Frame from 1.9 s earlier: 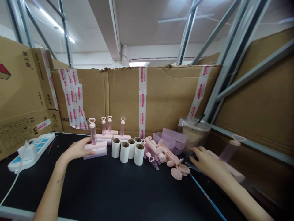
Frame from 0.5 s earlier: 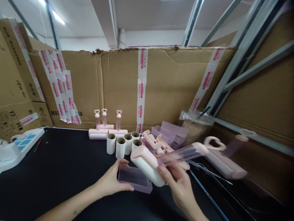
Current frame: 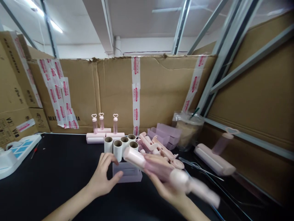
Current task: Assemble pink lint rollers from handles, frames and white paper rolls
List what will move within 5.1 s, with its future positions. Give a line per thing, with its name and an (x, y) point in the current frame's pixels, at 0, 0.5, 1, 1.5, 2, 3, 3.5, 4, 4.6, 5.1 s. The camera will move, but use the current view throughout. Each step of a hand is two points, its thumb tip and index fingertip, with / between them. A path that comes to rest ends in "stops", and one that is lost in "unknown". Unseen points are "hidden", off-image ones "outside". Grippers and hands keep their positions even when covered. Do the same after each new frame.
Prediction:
pink roller frame with heart-tipped handle: (146, 162) (104, 154) (112, 178) (116, 181) (114, 164) (127, 175) hidden hidden hidden (129, 198)
translucent purple roller cover: (127, 173) (126, 172) (159, 132) stops
white paper roll: (134, 158) (107, 143) (122, 168) (125, 172) (117, 154) (127, 165) (119, 192) (133, 183) (134, 189) (131, 181)
left hand: (123, 173)/(120, 167) (104, 152)/(105, 165) (111, 166)/(113, 175) (117, 171)/(117, 176) (111, 156)/(111, 178) (124, 178)/(130, 192) (133, 189)/(130, 180) (140, 193)/(142, 185) (144, 196)/(140, 187) (143, 188)/(139, 179)
right hand: (147, 168)/(144, 159) (135, 176)/(129, 167) (159, 131)/(161, 134) (154, 126)/(155, 122) (195, 164)/(196, 166) (141, 167)/(142, 165) (135, 194)/(134, 184) (144, 188)/(143, 179) (142, 189)/(145, 182) (142, 181)/(142, 176)

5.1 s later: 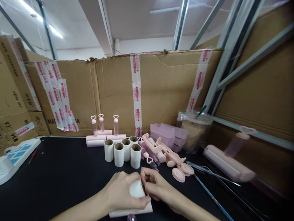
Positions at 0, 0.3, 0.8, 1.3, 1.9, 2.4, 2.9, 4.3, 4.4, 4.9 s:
pink roller frame with heart-tipped handle: (131, 212) (130, 204) (125, 190) (130, 190) (128, 188) (128, 188) (128, 188) (125, 190) (125, 188) (127, 189)
white paper roll: (134, 189) (132, 183) (120, 164) (125, 177) (124, 159) (130, 164) (130, 163) (106, 160) stops
round pink end cap: hidden hidden (126, 159) (140, 180) (148, 168) (150, 167) (152, 169) (196, 185) stops
slim metal tool with clear handle: (196, 166) (196, 166) (196, 166) (196, 166) (196, 166) (196, 166) (196, 166) (196, 166) (196, 166) (204, 171)
left hand: (148, 198)/(143, 187) (145, 191)/(140, 178) (125, 168)/(122, 153) (131, 179)/(139, 174) (113, 150)/(113, 146) (120, 157)/(120, 156) (120, 157)/(121, 156) outside outside (121, 209)/(121, 184)
right hand: (146, 190)/(146, 184) (144, 188)/(144, 179) (139, 184)/(137, 175) (142, 187)/(137, 173) (150, 172)/(149, 163) (146, 175)/(146, 162) (149, 174)/(148, 165) (194, 189)/(198, 186) (197, 188)/(200, 185) (208, 172)/(204, 172)

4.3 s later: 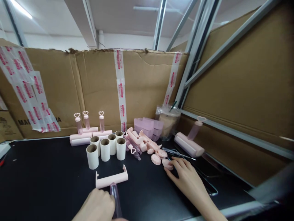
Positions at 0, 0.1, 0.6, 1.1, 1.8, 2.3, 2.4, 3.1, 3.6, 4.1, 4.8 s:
pink roller frame with heart-tipped handle: (112, 180) (112, 178) (114, 178) (119, 174) (119, 171) (121, 179) (120, 178) (114, 174) (119, 180) stops
slim metal tool with clear handle: (170, 151) (170, 151) (174, 153) (188, 141) (154, 153) (144, 158) (142, 158) (143, 157) (144, 160) (142, 160) (141, 162)
left hand: (125, 213)/(109, 212) (124, 211)/(109, 209) (109, 197)/(108, 175) (114, 182)/(112, 175) (113, 180)/(116, 162) (118, 183)/(119, 171) (118, 182)/(119, 176) (115, 188)/(112, 152) (118, 181)/(120, 171) (116, 183)/(118, 178) (116, 185)/(118, 178)
right hand: (167, 167)/(170, 165) (169, 166)/(171, 163) (177, 153)/(174, 154) (175, 136)/(168, 136) (150, 154)/(144, 156) (141, 160)/(137, 165) (142, 161)/(137, 166) (145, 157)/(141, 162) (146, 162)/(140, 166) (143, 164)/(138, 169) (142, 168)/(137, 171)

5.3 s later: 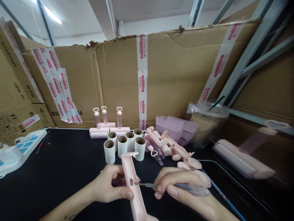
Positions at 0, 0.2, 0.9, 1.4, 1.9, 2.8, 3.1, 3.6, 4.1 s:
pink roller frame with heart-tipped handle: (134, 187) (133, 188) (132, 189) (132, 189) (131, 189) (130, 186) (130, 185) (133, 201) (134, 179)
slim metal tool with clear handle: (174, 188) (175, 189) (170, 188) (167, 187) (165, 187) (161, 185) (161, 182) (201, 200) (184, 185)
left hand: (135, 197)/(136, 183) (134, 199)/(136, 188) (133, 198)/(136, 192) (133, 198)/(136, 192) (133, 200)/(136, 192) (129, 199)/(136, 186) (130, 194)/(136, 179) outside/(134, 213) (126, 187)/(133, 153)
right hand: (167, 189)/(159, 198) (169, 191)/(161, 199) (166, 193)/(157, 198) (165, 191)/(157, 199) (163, 191)/(156, 199) (159, 186)/(154, 192) (158, 181)/(154, 188) (201, 209)/(190, 219) (180, 185)/(173, 193)

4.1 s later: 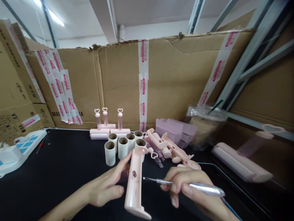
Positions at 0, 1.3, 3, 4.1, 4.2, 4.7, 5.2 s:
pink roller frame with heart-tipped handle: (135, 180) (136, 190) hidden (136, 193) (136, 193) (134, 194) (133, 194)
slim metal tool with clear handle: (185, 186) (173, 193) (190, 185) (178, 198) (178, 198) (169, 193) (166, 193)
left hand: (128, 188)/(134, 155) (134, 196)/(137, 196) unknown
right hand: (181, 187)/(174, 194) (168, 197)/(159, 206) (190, 189)/(180, 195) (170, 204)/(163, 212) (170, 205)/(163, 212) (165, 199)/(161, 211) (163, 196)/(160, 210)

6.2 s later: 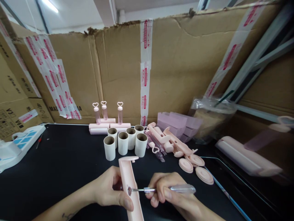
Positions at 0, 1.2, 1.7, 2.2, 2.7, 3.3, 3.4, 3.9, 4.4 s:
pink roller frame with heart-tipped handle: (131, 192) (136, 184) (133, 189) (133, 190) (133, 188) (136, 191) (137, 191) (137, 202) (134, 171)
slim metal tool with clear handle: (164, 190) (178, 188) (172, 195) (169, 194) (168, 192) (176, 192) (176, 191) (182, 203) (203, 189)
left hand: (135, 210)/(132, 195) (134, 190)/(138, 183) (133, 200)/(133, 194) (134, 202)/(136, 193) (134, 202)/(135, 190) (131, 204)/(138, 189) (133, 203)/(138, 186) outside/(136, 204) (127, 182)/(135, 162)
right hand: (163, 192)/(160, 205) (167, 185)/(157, 198) (165, 186)/(165, 217) (162, 183)/(161, 214) (163, 179)/(159, 211) (165, 185)/(158, 188) (164, 185)/(161, 194) (173, 196)/(169, 209) (200, 180)/(193, 190)

